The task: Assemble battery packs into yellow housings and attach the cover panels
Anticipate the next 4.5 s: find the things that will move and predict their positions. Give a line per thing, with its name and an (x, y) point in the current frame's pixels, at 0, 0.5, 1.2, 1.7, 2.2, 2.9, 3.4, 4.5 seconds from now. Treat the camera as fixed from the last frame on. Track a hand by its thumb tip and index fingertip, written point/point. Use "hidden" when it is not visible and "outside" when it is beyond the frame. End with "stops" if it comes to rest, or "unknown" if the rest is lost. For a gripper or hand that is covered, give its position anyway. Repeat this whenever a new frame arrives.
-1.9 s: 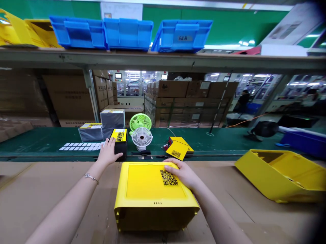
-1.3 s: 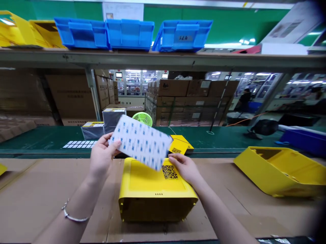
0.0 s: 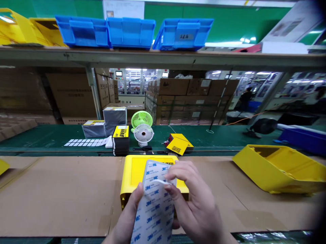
printed cover panel with window: (154, 205) (155, 207) (123, 177) (120, 174) (132, 184) (155, 168) (156, 169) (156, 172)
3M adhesive backing sheet: (155, 205) (160, 205) (208, 192) hidden hidden hidden hidden hidden
left hand: (140, 180)/(169, 184) (153, 193)/(169, 186) (101, 152)/(127, 143) (98, 151)/(125, 142) (107, 160)/(133, 147) (149, 189)/(151, 158) (158, 191)/(154, 161) (152, 181)/(147, 159)
right hand: (170, 185)/(167, 183) (166, 183)/(166, 179) (228, 194)/(227, 187) unknown

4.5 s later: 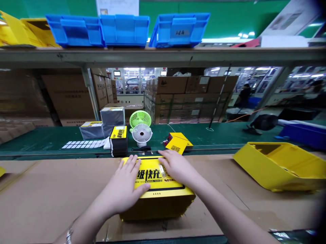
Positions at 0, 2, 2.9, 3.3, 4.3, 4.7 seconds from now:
yellow housing with QR panel: (156, 190) (199, 176) (284, 164) (272, 166) stops
yellow QR code panel with wires: (177, 145) (177, 145) (177, 145) (177, 145) (148, 182) (215, 124)
left hand: (148, 184)/(143, 160) (159, 190)/(164, 183) (153, 191)/(153, 188) (153, 190)/(154, 188) (132, 176)/(148, 177) (134, 176)/(145, 175)
right hand: (159, 159)/(156, 155) (180, 199)/(174, 186) (263, 165)/(267, 161) (186, 153)/(185, 157) (157, 196)/(153, 196) (191, 152)/(189, 152)

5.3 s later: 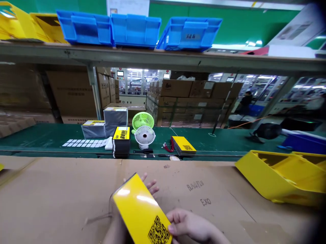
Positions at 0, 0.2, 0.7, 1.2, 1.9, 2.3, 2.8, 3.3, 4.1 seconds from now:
yellow QR code panel with wires: (143, 212) (140, 211) (144, 200) (149, 208) (151, 210) (144, 205) (146, 205) (142, 201) (144, 203)
clear protective film: hidden hidden hidden hidden (154, 195) (156, 208) hidden hidden hidden
left hand: (126, 178)/(148, 176) (121, 177)/(144, 172) (124, 187)/(143, 176) (140, 199)/(150, 187) (139, 200)/(151, 188) (121, 180)/(145, 177) (125, 179)/(145, 176) (126, 178)/(141, 176) (133, 180)/(142, 181)
right hand: (170, 227)/(164, 237) (166, 206)/(166, 218) (162, 203)/(161, 209) (152, 179)/(150, 173) (153, 176)/(151, 174) (178, 201)/(177, 203) unknown

